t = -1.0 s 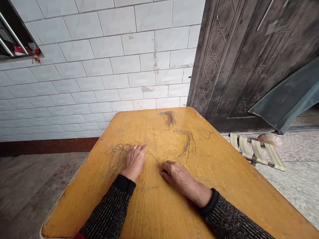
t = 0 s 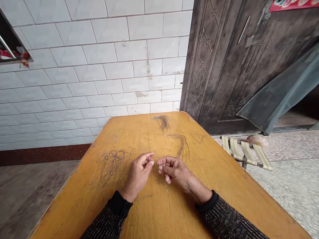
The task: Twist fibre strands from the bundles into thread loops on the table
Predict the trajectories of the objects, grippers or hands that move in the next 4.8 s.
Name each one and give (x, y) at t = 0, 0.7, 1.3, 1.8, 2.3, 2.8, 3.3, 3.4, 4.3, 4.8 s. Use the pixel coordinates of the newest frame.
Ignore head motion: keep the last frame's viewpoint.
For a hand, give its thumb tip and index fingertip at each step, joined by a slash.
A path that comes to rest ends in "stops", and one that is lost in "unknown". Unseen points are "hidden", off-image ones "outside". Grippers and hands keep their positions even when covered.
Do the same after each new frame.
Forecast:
thin wiry strand: (163, 171) (166, 174) (163, 174) (172, 172) (169, 172) (175, 174) (178, 173) (178, 173) (176, 176) (169, 172)
left hand: (153, 162)/(155, 157) (152, 160)/(157, 159) (160, 166)/(158, 168) (149, 161)/(151, 157) (153, 163)/(154, 159) (147, 160)/(152, 161) (146, 162)/(149, 164) (141, 159)/(143, 161) (151, 162)/(154, 164) (146, 159)/(148, 159)
right hand: (157, 167)/(158, 166) (160, 162)/(160, 166) (162, 157)/(160, 157) (167, 157)/(162, 155) (164, 156)/(159, 156) (165, 160)/(159, 161) (166, 158)/(162, 161) (169, 155)/(165, 159) (163, 159)/(160, 165) (162, 163)/(161, 163)

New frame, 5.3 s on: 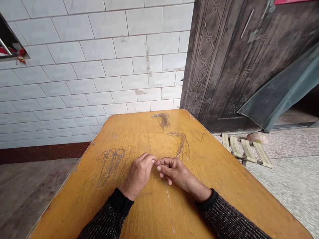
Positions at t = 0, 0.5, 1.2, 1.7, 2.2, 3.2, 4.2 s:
thin wiry strand: (163, 174) (162, 179) (160, 177) (156, 175) (159, 168) (167, 166) (169, 165)
left hand: (153, 160)/(157, 162) (153, 162)/(154, 167) (153, 161)/(152, 165) (150, 158)/(149, 163) (155, 161)/(157, 163) (164, 172)/(165, 181) (168, 173)/(167, 178)
right hand: (157, 166)/(156, 168) (156, 170)/(159, 179) (154, 170)/(156, 178) (152, 176)/(158, 183) (155, 165)/(160, 175) (164, 157)/(170, 167) (166, 155)/(172, 164)

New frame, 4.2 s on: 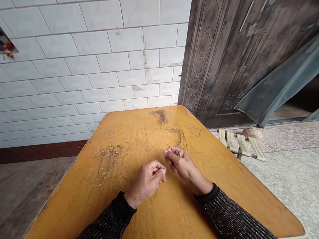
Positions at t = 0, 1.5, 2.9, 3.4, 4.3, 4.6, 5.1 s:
thin wiry strand: (166, 161) (176, 156) (161, 158) (163, 153) (180, 135) (181, 135) hidden
left hand: (165, 169)/(164, 174) (172, 183)/(167, 184) (139, 151)/(142, 149) (139, 150)/(142, 145) (150, 162)/(158, 158) (151, 163)/(159, 160) (141, 157)/(145, 156)
right hand: (163, 151)/(169, 160) (176, 141)/(180, 149) (160, 157)/(164, 166) (163, 153)/(167, 162) (181, 135)/(183, 140) (183, 134)/(185, 141) (163, 148)/(167, 156)

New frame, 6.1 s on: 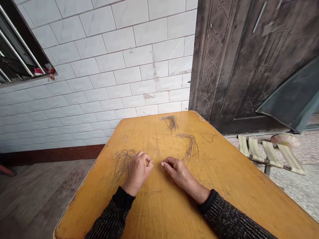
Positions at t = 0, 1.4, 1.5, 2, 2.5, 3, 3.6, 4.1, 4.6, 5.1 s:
thin wiry strand: (146, 159) (178, 169) (175, 173) (178, 172) (185, 173) (187, 171) (182, 173) (183, 172) (180, 171) (181, 171)
left hand: (148, 162)/(149, 163) (164, 160)/(167, 162) (167, 166)/(169, 164) (162, 162)/(163, 160) (159, 161)/(164, 164) (159, 159)/(161, 165) (163, 162)/(165, 164) (160, 162)/(163, 164) (157, 159)/(159, 162) (157, 157)/(158, 160)
right hand: (162, 163)/(164, 170) (169, 159)/(164, 156) (169, 159)/(164, 161) (170, 154)/(167, 156) (173, 159)/(168, 163) (174, 157)/(170, 161) (170, 158)/(169, 164) (170, 160)/(169, 165) (170, 158)/(168, 158) (171, 157)/(171, 161)

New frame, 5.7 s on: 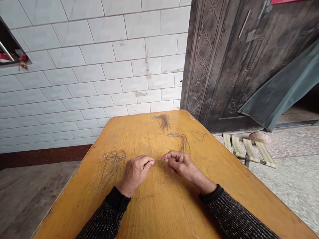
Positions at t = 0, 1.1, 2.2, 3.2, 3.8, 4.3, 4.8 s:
thin wiry strand: (174, 173) (178, 171) (171, 168) (181, 149) (186, 140) stops
left hand: (152, 162)/(154, 165) (148, 158)/(150, 160) (166, 171)/(170, 179) (173, 174)/(172, 176) (173, 153)/(175, 156) unknown
right hand: (164, 160)/(164, 163) (166, 156)/(167, 159) (168, 151)/(169, 154) (182, 139)/(181, 143) (198, 134)/(196, 136) (197, 134)/(194, 136) (196, 135)/(193, 137)

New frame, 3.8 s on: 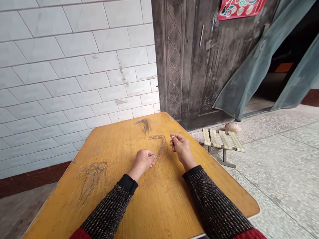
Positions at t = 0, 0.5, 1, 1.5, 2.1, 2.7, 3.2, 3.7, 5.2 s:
thin wiry strand: hidden hidden hidden hidden hidden (103, 169) (114, 165) (124, 162) (133, 171)
right hand: (171, 135)/(171, 137) (170, 136)/(169, 137) (170, 136)/(168, 138) (161, 151)/(157, 153) (161, 152)/(157, 151) (160, 153)/(156, 152) (159, 155)/(154, 155) unknown

